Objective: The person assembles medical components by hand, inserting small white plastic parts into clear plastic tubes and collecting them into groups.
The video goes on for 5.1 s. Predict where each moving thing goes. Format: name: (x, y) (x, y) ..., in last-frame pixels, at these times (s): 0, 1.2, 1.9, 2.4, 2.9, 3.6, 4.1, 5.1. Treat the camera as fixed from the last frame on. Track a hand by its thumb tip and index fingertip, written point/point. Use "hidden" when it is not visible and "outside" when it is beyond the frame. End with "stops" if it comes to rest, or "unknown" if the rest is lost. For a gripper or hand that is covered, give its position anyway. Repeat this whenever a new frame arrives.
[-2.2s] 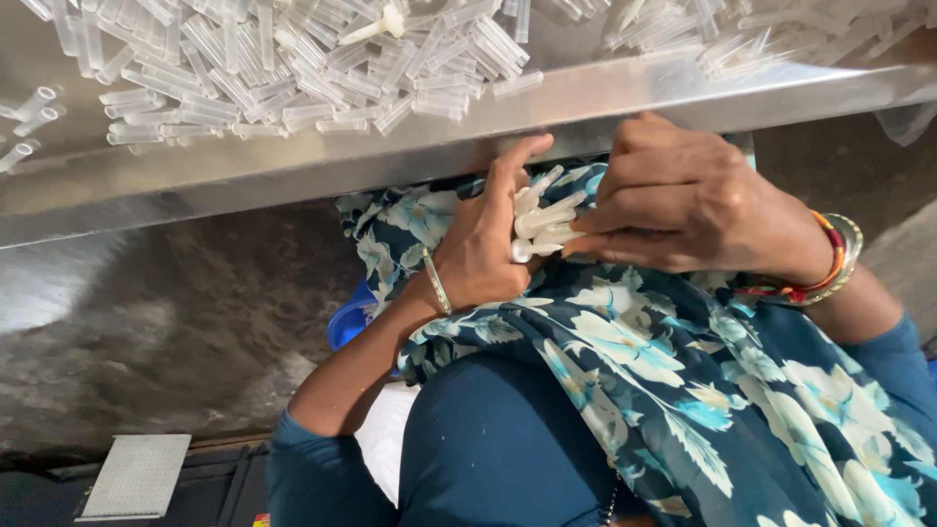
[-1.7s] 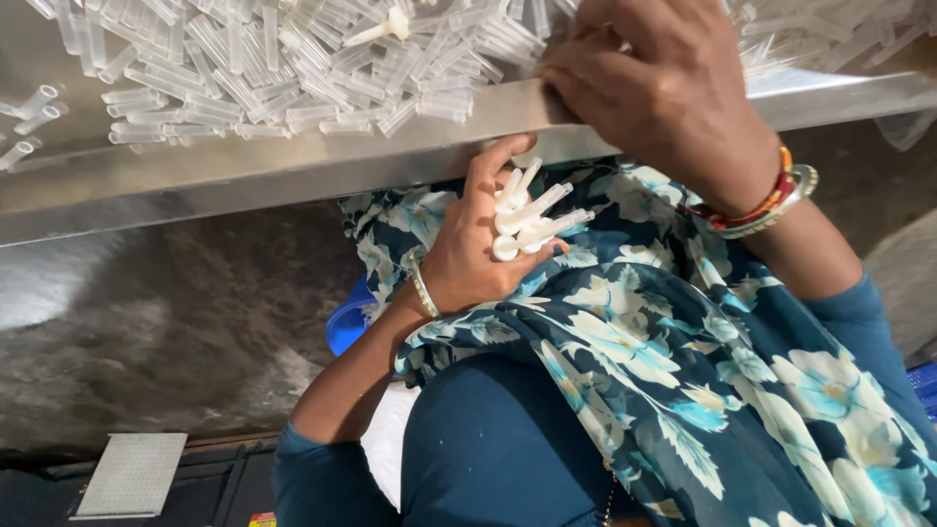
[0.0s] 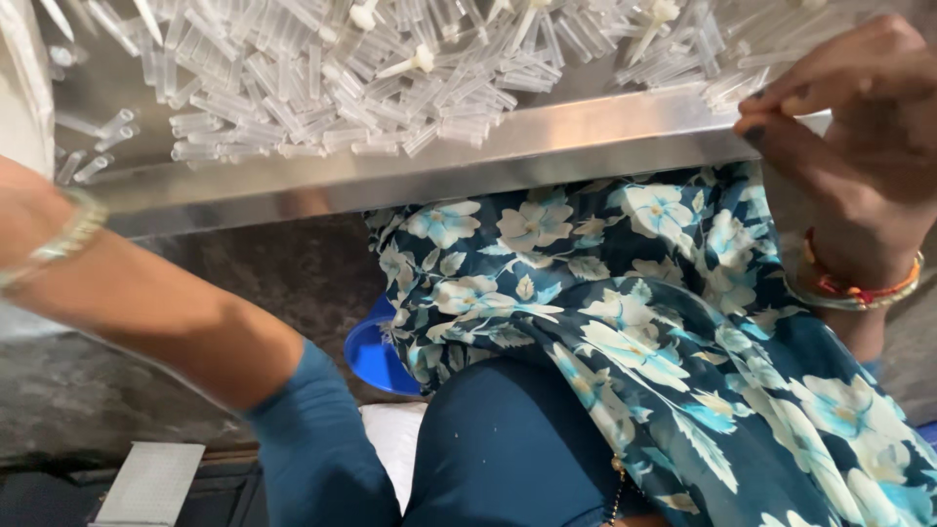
bunch of white plastic droppers: hidden (620, 0) outside outside outside outside outside outside
right hand: (752, 134)/(805, 102) (706, 96)/(743, 26) (774, 45)/outside (686, 26)/outside outside outside outside outside

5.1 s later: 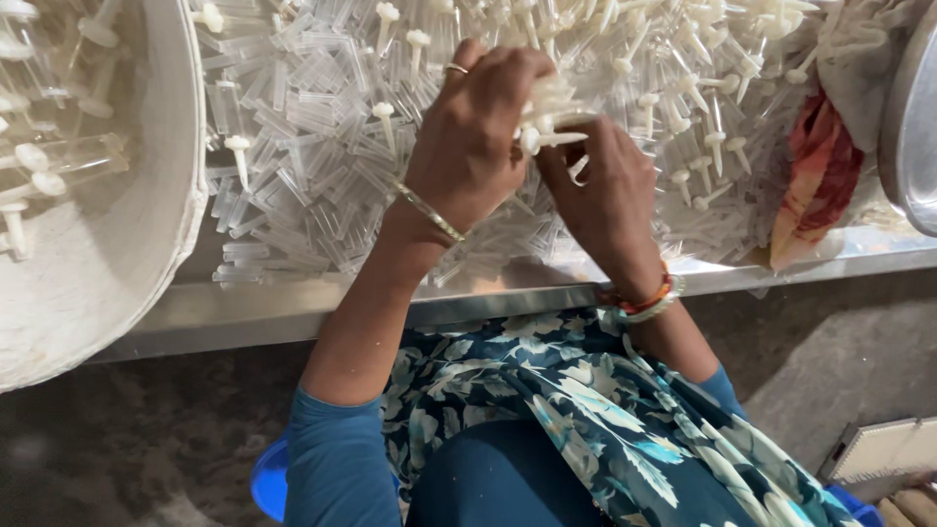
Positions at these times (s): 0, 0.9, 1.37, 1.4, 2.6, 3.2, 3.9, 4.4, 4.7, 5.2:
bunch of white plastic droppers: (548, 117) (547, 135) (563, 142) (561, 151) (544, 67) (529, 58) (348, 60) (389, 100) (388, 164) (457, 166)
pair of white plastic droppers: hidden hidden hidden hidden hidden hidden (486, 200) (477, 167) (469, 157) (520, 141)
left hand: (535, 122)/(540, 65) (499, 133)/(524, 90) (501, 143)/(533, 102) (502, 149)/(536, 109) (579, 123)/(554, 43) (581, 109)/(560, 41) (437, 43)/(427, 57) (451, 114)/(386, 70) (433, 194)/(352, 122) (418, 166)/(436, 106)
right hand: (547, 147)/(570, 127) (572, 134)/(597, 96) (586, 145)/(603, 101) (587, 141)/(603, 100) (604, 116)/(598, 118) (565, 148)/(593, 64) (502, 222)/(492, 188) (493, 184)/(495, 151) (490, 175)/(490, 147) (548, 160)/(546, 126)

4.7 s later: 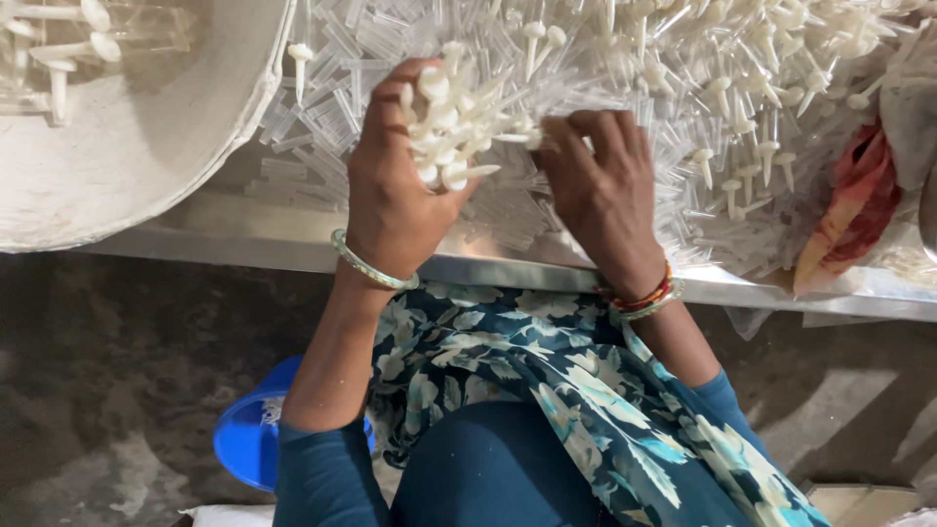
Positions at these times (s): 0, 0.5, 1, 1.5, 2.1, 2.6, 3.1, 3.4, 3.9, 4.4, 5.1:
bunch of white plastic droppers: (449, 127) (514, 141) (519, 141) (545, 148) (554, 156) (560, 154) (557, 207) (550, 213) (550, 221) (547, 306) (546, 310)
pair of white plastic droppers: (521, 132) (580, 124) (623, 131) (618, 149) hidden hidden hidden hidden hidden hidden hidden
left hand: (484, 166)/(428, 75) (471, 133)/(509, 72) (546, 190)/(519, 90) (591, 206)/(570, 126) (594, 208)/(569, 128) (589, 206)/(566, 117) (588, 260)/(566, 171) (576, 269)/(565, 188) (574, 276)/(554, 192) (551, 353)/(561, 262) (542, 360)/(575, 287)
right hand: (539, 155)/(548, 125) (602, 149)/(612, 113) (613, 170)/(623, 143) (613, 184)/(630, 139) (602, 204)/(627, 143) (592, 232)/(623, 165) (576, 251)/(609, 222) (558, 292)/(604, 231) (566, 276)/(609, 232) (635, 300)/(647, 259) (636, 309)/(642, 267)

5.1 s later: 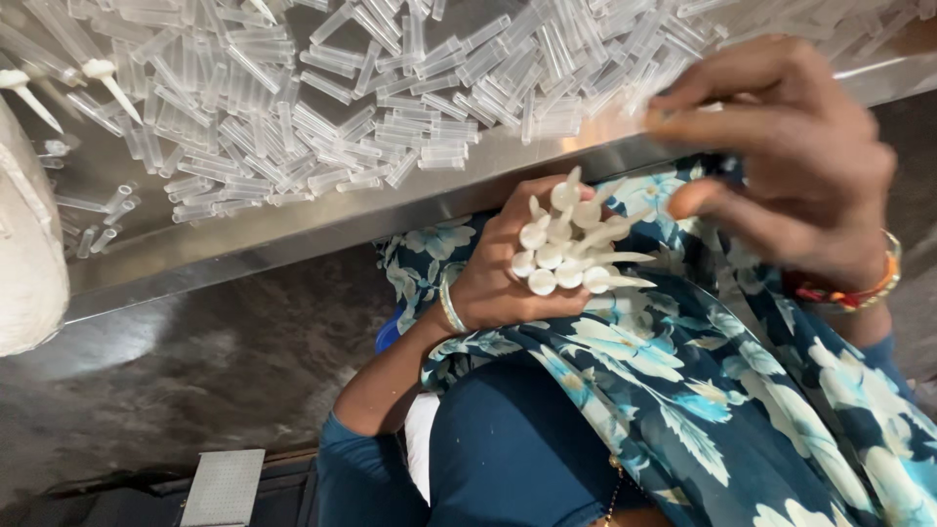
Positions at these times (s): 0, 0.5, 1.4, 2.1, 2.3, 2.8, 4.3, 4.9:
bunch of white plastic droppers: (572, 244) (553, 241) (496, 235) (494, 232) (495, 226) (497, 228) (503, 237) (510, 237)
left hand: (591, 298)/(594, 210) (574, 300)/(584, 231) (536, 291)/(492, 197) (534, 284)/(487, 190) (532, 283)/(488, 191) (531, 283)/(489, 191) (536, 291)/(499, 205) (540, 291)/(507, 200)
right hand: (654, 234)/(645, 175) (614, 249)/(616, 225) (624, 227)/(607, 214) (603, 92)/(590, 79) (617, 97)/(607, 82) (611, 139)/(612, 124) (591, 233)/(597, 216) (580, 117)/(564, 57)

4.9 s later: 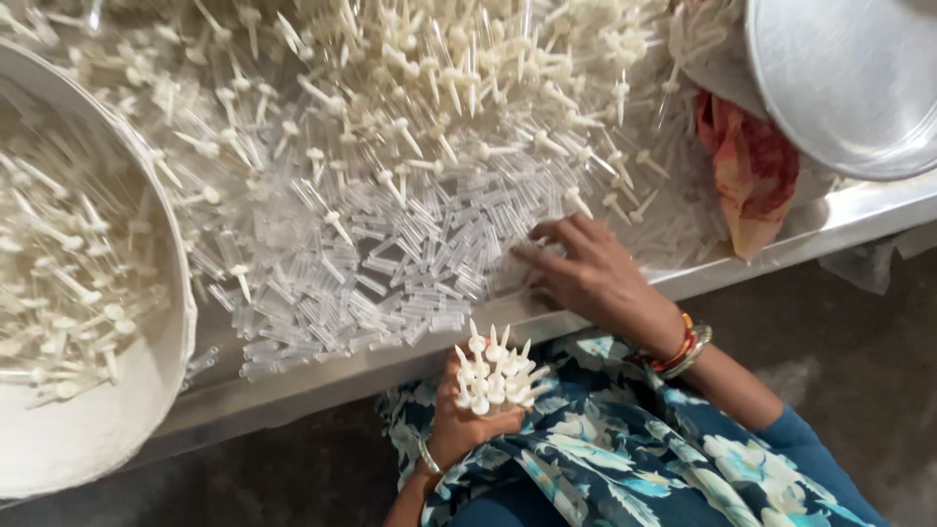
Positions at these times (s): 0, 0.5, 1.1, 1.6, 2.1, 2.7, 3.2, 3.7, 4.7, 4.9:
bunch of white plastic droppers: (495, 375) (499, 384) (493, 387) (497, 387) (498, 387) (505, 388) (503, 398) (483, 393) (499, 395) (499, 403)
clear plastic tube cap: hidden hidden hidden hidden hidden hidden hidden hidden (579, 358) (551, 363)
left hand: (522, 419)/(490, 347) (522, 423)/(492, 352) (514, 419)/(500, 361) (522, 418)/(502, 359) (518, 419)/(499, 362) (530, 423)/(506, 359) (506, 420)/(495, 359) (470, 411)/(476, 362) (522, 441)/(505, 365) (519, 444)/(514, 392)
right hand: (533, 284)/(519, 251) (534, 291)/(524, 270) (545, 313)/(541, 294) (545, 307)/(539, 292) (538, 315)/(549, 311) (541, 314)/(551, 312) (567, 314)/(564, 315) (595, 446)/(575, 454) (595, 359)/(592, 338) (573, 368)/(567, 350)

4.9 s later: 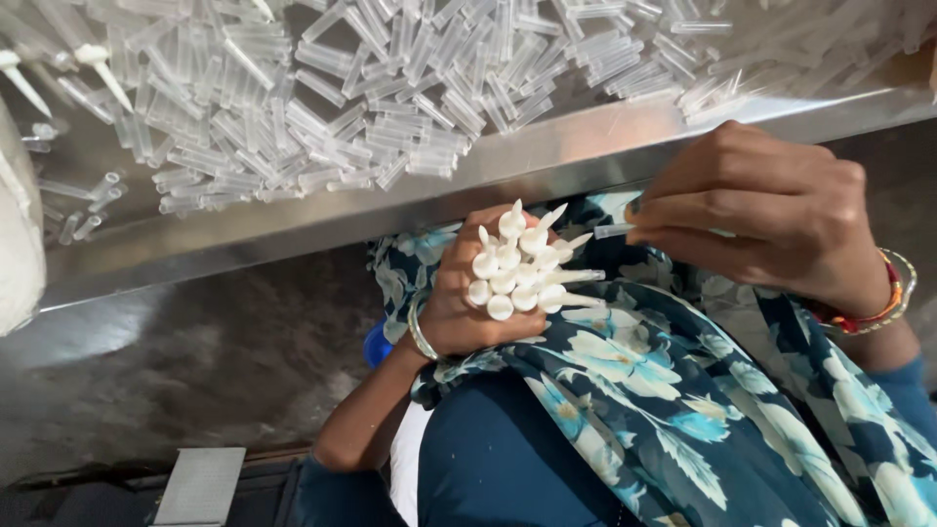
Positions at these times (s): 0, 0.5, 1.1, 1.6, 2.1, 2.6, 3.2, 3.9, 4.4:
bunch of white plastic droppers: (524, 266) (537, 274) (519, 258) (526, 269) (539, 277) (544, 275) (526, 260) (546, 279) (540, 260)
clear plastic tube cap: (613, 230) (591, 255) hidden hidden hidden hidden hidden hidden hidden
clear plastic tube cap: hidden hidden (605, 82) (594, 202) (578, 229) (585, 230) (564, 214) hidden hidden
left hand: (544, 315)/(547, 257) (553, 334)/(540, 223) (543, 310)/(537, 224) (543, 319)/(552, 258) (550, 332)/(543, 244) (554, 333)/(547, 227) (543, 315)/(545, 241) (553, 329)/(544, 222) (550, 318)/(543, 228)
right hand: (646, 239)/(644, 213) (617, 273)/(599, 248) (655, 100)/(645, 82) (634, 216)/(629, 190) (619, 233)/(601, 213) (603, 274)/(604, 254) (649, 76)/(634, 66) (590, 256)/(596, 228) (603, 81)/(600, 72)

